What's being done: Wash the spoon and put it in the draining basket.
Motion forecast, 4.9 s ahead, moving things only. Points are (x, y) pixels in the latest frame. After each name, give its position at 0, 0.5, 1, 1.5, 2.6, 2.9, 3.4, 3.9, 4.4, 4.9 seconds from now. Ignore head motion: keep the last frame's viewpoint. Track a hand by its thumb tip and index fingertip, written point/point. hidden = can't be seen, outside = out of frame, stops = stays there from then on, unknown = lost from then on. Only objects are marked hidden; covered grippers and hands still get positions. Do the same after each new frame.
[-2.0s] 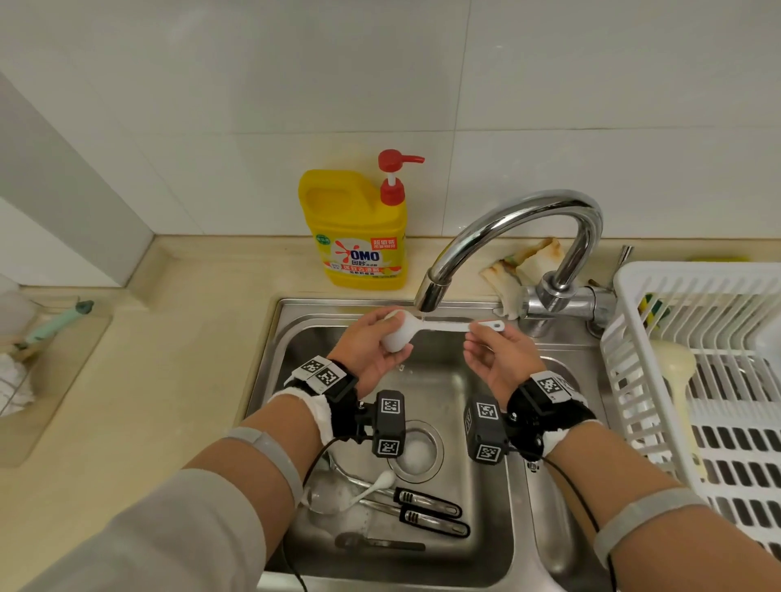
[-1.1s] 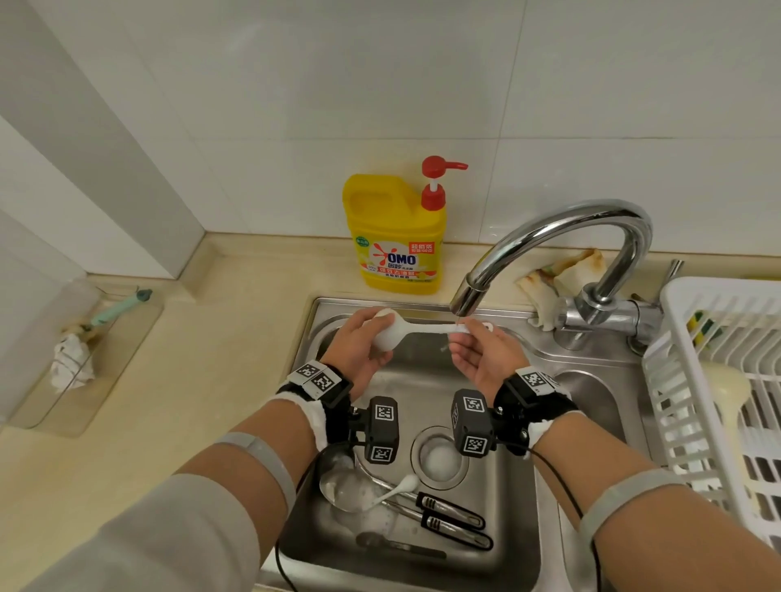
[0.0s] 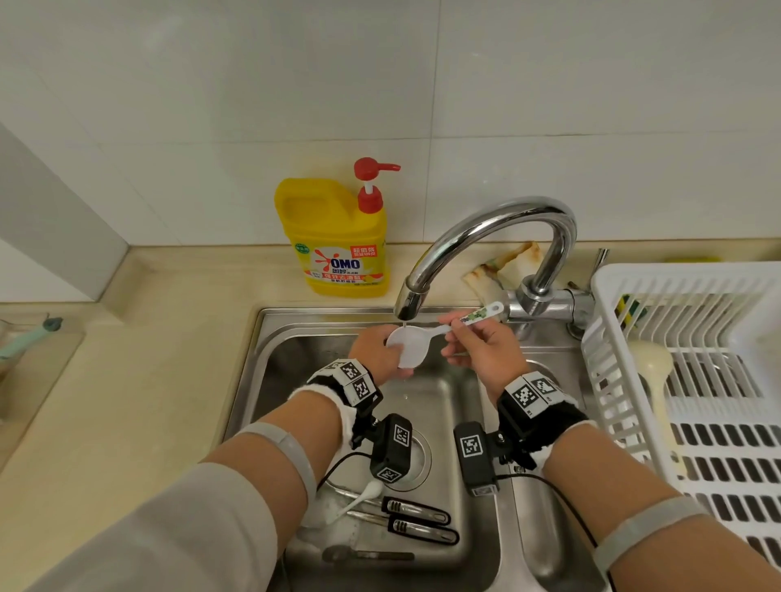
large white plastic spoon: (441, 330) (436, 334) (433, 336) (448, 332) (403, 334) (370, 338) (429, 331) (455, 338) (439, 385) (579, 401)
left hand: (403, 351)/(411, 343) (398, 337)/(405, 340) (401, 336)/(406, 339) (424, 352)/(419, 339) (367, 332)/(369, 325) (318, 327)/(325, 325) (374, 330)/(381, 329) (405, 323)/(406, 318) (377, 343)/(397, 357) (469, 400)/(471, 410)
right hand: (456, 323)/(441, 322) (454, 322)/(440, 324) (450, 323)/(436, 323) (460, 316)/(452, 321) (433, 333)/(433, 329) (414, 329)/(404, 333) (467, 324)/(457, 322) (492, 351)/(488, 347) (434, 397)/(440, 395) (569, 394)/(585, 415)

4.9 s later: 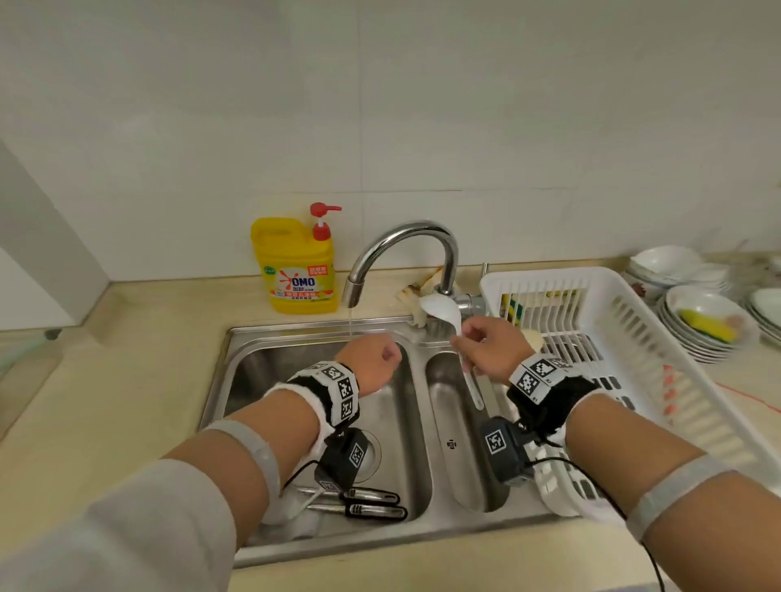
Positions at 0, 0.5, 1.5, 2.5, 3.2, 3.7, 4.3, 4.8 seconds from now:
large white plastic spoon: (459, 338) (602, 374) (564, 374) (536, 363) stops
small white spoon: (307, 502) (307, 502) (307, 502) (307, 502) (314, 483) (355, 360) (369, 344) (365, 342)
left hand: (395, 356)/(397, 364) (481, 366)/(482, 373) (473, 379)/(471, 381) (282, 432)/(288, 434) (262, 413)/(266, 414) (330, 370)/(336, 370) (352, 346)/(351, 341) (345, 347)/(350, 338)
right hand: (453, 336)/(466, 350) (595, 371)/(608, 379) (562, 380)/(572, 385) (345, 466)/(343, 464) (313, 480)/(321, 474) (354, 360)/(341, 358) (368, 337)/(368, 340) (363, 337)/(362, 338)

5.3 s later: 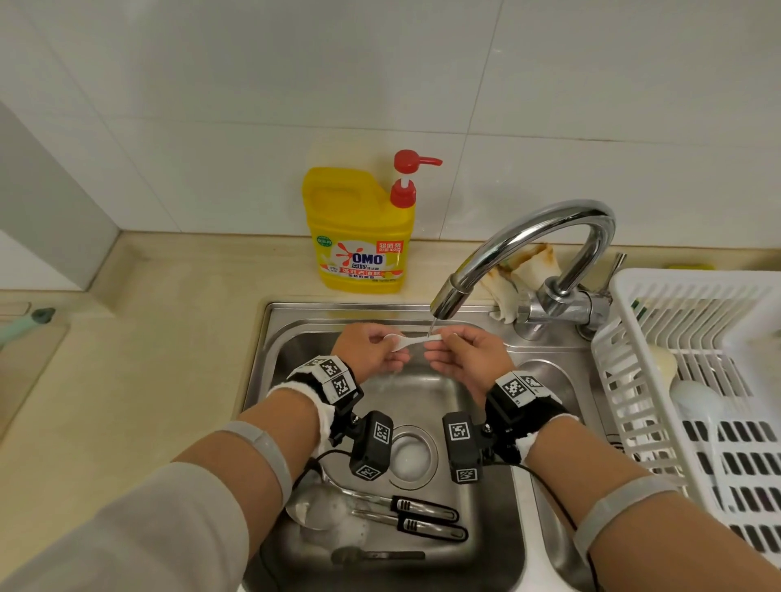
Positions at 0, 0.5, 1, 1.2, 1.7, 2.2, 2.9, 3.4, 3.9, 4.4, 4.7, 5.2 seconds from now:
small white spoon: (417, 341) (396, 341) (442, 329) (453, 329) (444, 335) (438, 337) (407, 337) (446, 348) (458, 389) (772, 421) (771, 498) (755, 539)
left hand: (396, 339)/(402, 339) (375, 338)/(377, 337) (426, 336)/(428, 332) (433, 333)/(434, 333) (421, 334)/(422, 325) (413, 330)/(417, 326) (384, 327)/(385, 323) (433, 332)/(435, 326) (424, 367)/(429, 378) (563, 419)/(567, 427) (600, 428)/(601, 435) (618, 436)/(601, 435)
right hand: (443, 333)/(434, 334) (425, 331)/(414, 337) (453, 320)/(442, 325) (464, 319)/(452, 326) (458, 332)/(452, 332) (453, 336)/(444, 336) (425, 334)/(422, 339) (446, 355)/(440, 350) (449, 384)/(458, 387) (742, 400)/(751, 415) (737, 482)/(746, 488) (718, 526)/(716, 528)

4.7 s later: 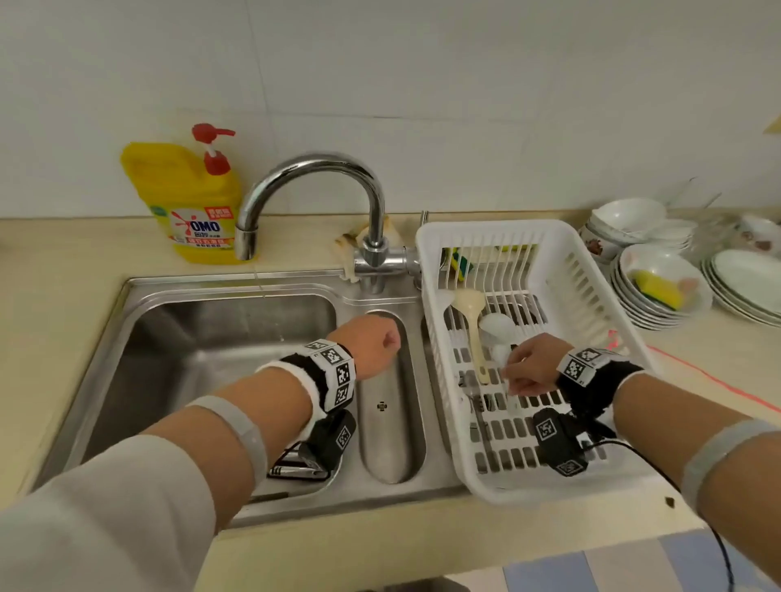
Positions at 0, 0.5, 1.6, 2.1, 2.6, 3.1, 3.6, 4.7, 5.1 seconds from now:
small white spoon: (504, 376) (505, 414) (506, 420) (509, 420) hidden hidden hidden hidden hidden
steel ladle with black handle: (273, 459) (273, 459) (273, 459) (273, 459) (273, 459) (267, 460) (283, 384) (346, 305) (355, 299)
left hand: (391, 343)/(394, 350) (407, 350)/(401, 353) (412, 354)/(407, 357) (384, 353)/(380, 359) (185, 403)/(213, 406) (141, 385)/(150, 387) (187, 345)/(198, 342) (250, 317)/(255, 308) (269, 298)/(272, 302)
right hand: (500, 376)/(508, 380) (492, 415)/(498, 420) (501, 426)/(501, 427) (480, 335)/(487, 343) (272, 399)/(276, 405) (261, 458)/(275, 449) (273, 375)/(275, 373) (337, 270)/(332, 280) (341, 272)/(337, 271)

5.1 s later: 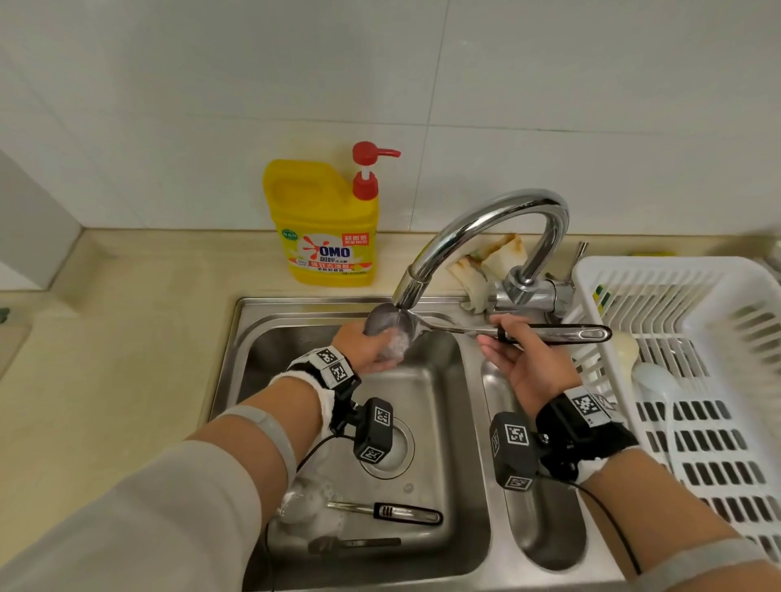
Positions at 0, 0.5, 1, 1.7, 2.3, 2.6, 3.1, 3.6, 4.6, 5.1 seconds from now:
steel ladle with black handle: (478, 332) (482, 336) (481, 338) (468, 335) (448, 333) (474, 333) (483, 331) (448, 334) (361, 325) (424, 325)
left hand: (398, 335)/(396, 336) (402, 350)/(396, 346) (400, 337)/(390, 339) (388, 353)/(379, 349) (366, 350)/(360, 333) (395, 363)/(387, 339) (397, 354)/(399, 339) (363, 339)/(361, 332) (269, 330)/(279, 325) (338, 320)/(339, 326)
right hand: (502, 321)/(499, 320) (509, 323)/(503, 326) (507, 323)/(501, 327) (495, 319)/(490, 322) (489, 311)/(475, 322) (511, 302)/(494, 318) (526, 307)/(508, 316) (495, 313)/(479, 327) (417, 306)/(405, 313) (462, 304)/(458, 314)

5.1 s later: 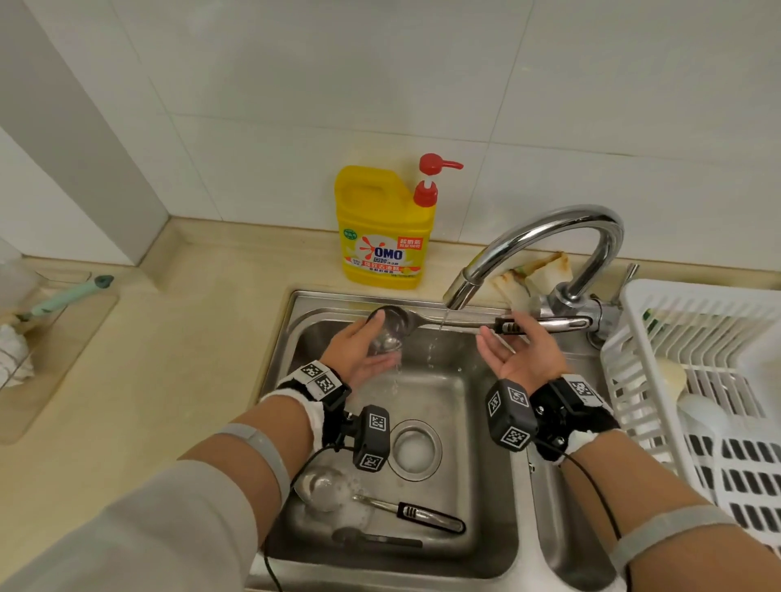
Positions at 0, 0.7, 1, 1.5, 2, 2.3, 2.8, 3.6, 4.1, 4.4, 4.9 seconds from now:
steel ladle with black handle: (472, 325) (526, 335) (530, 333) (516, 332) (487, 330) (448, 324) (381, 318) (361, 326) (384, 323) (392, 323) (427, 319)
left hand: (386, 317)/(384, 323) (424, 325)/(435, 329) (437, 317)/(441, 321) (410, 313)/(424, 313) (413, 312)/(407, 306) (374, 304)/(368, 308) (303, 299)/(294, 298) (278, 300)/(266, 309) (301, 346)/(296, 322) (304, 333)/(300, 320) (341, 344)/(341, 321)
right hand: (507, 312)/(502, 322) (565, 340)/(565, 331) (571, 339)/(570, 328) (573, 330)/(557, 329) (542, 327)/(527, 325) (506, 322)/(493, 320) (460, 307)/(450, 317) (440, 311)/(430, 314) (437, 306)/(427, 306) (453, 299)/(442, 304) (490, 295)/(480, 299)

